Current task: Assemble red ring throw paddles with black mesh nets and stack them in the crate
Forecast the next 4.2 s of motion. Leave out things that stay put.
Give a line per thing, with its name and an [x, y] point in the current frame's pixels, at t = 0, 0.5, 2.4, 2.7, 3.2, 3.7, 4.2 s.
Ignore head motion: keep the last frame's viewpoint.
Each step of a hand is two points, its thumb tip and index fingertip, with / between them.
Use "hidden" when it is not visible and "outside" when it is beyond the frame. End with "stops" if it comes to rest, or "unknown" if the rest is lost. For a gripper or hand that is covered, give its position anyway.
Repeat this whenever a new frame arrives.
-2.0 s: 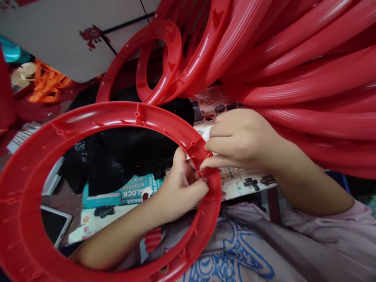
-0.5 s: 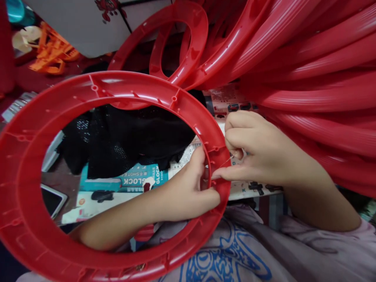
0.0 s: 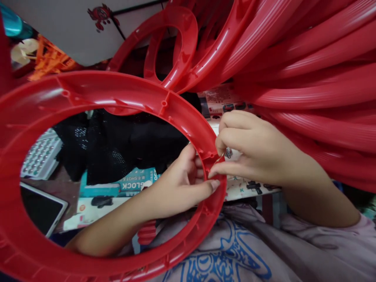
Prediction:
red plastic ring: [103, 180] [103, 188] hidden hidden [111, 183] [131, 187] [124, 188]
left hand: [222, 181]/[219, 149] [210, 182]/[217, 156] unknown
right hand: [207, 162]/[226, 158] [204, 164]/[215, 166] unknown

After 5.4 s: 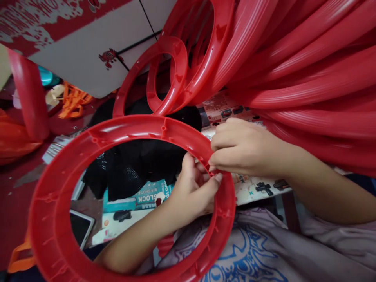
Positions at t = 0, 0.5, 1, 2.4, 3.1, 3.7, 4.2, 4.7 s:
red plastic ring: [132, 205] [135, 201] [131, 198] [129, 203] [118, 205] [118, 205] [116, 210] [122, 208]
left hand: [222, 174]/[212, 156] [216, 195]/[219, 159] [221, 206]/[223, 181] [221, 201]/[223, 171] [219, 175]/[210, 157] [218, 188]/[217, 159] [225, 187]/[204, 149] [221, 193]/[215, 162]
right hand: [209, 161]/[216, 163] [211, 162]/[214, 167] [213, 171]/[219, 172] [215, 170]/[219, 172] [211, 170]/[217, 169] [209, 164]/[212, 163] [207, 170]/[217, 169] [213, 165]/[212, 169]

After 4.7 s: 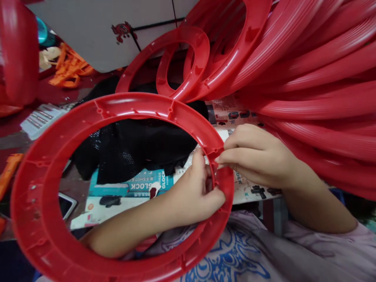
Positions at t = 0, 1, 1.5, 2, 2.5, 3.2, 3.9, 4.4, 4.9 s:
red plastic ring: [122, 190] [129, 183] [133, 190] [126, 192] [128, 185] [130, 191] [130, 189] [153, 200] [121, 194]
left hand: [221, 190]/[220, 159] [236, 196]/[233, 163] [226, 183]/[216, 154] [222, 192]/[221, 164] unknown
right hand: [224, 160]/[219, 165] [227, 164]/[231, 172] [224, 160]/[232, 163] [225, 157]/[225, 162] [224, 162]/[221, 169] [221, 158]/[224, 153] [225, 160]/[224, 165] [221, 159]/[223, 159] [223, 158]/[222, 161]

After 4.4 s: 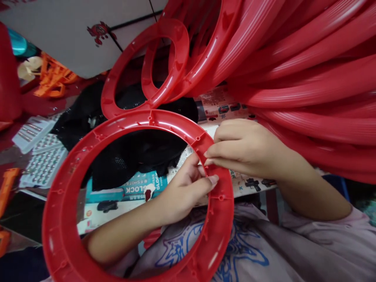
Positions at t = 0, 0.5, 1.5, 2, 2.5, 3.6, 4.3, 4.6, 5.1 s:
red plastic ring: [139, 204] [107, 201] [116, 202] [112, 199] [117, 197] [114, 197] [111, 204] [107, 191] [129, 202]
left hand: [222, 175]/[219, 159] [212, 186]/[218, 160] [216, 184]/[217, 161] unknown
right hand: [208, 157]/[212, 156] [207, 155]/[209, 158] [208, 158]/[212, 159] [212, 166]/[216, 169] [215, 166]/[224, 169] [210, 156]/[213, 155] [206, 160]/[209, 159] [211, 156]/[209, 162] [207, 159]/[212, 159]

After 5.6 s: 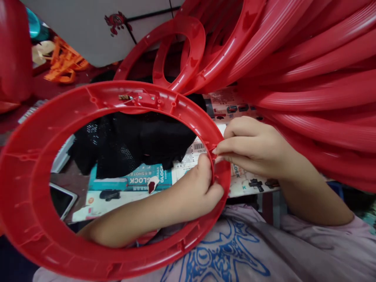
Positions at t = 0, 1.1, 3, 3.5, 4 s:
red plastic ring: [115, 182] [114, 188] [123, 190] [126, 194] [120, 184]
left hand: [219, 182]/[217, 170] [221, 177]/[212, 153] [225, 190]/[225, 164] [223, 170]/[215, 152] [219, 189]/[220, 160]
right hand: [219, 151]/[216, 154] [220, 156]/[219, 155] [220, 155]/[219, 164] [220, 156]/[219, 156] [220, 152]/[217, 157]

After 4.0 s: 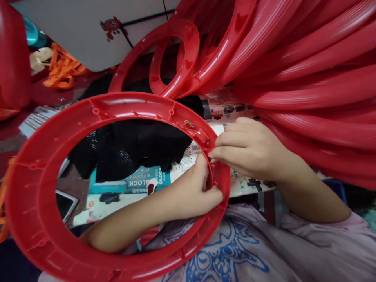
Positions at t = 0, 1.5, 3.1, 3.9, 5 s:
red plastic ring: [119, 188] [122, 195] [208, 204] [195, 184] [193, 178]
left hand: [217, 190]/[218, 161] [218, 180]/[217, 156] [145, 155]/[138, 149] unknown
right hand: [216, 154]/[214, 158] [214, 162]/[217, 166] [268, 140]/[250, 144] [241, 208]/[244, 156] [203, 206]/[180, 211]

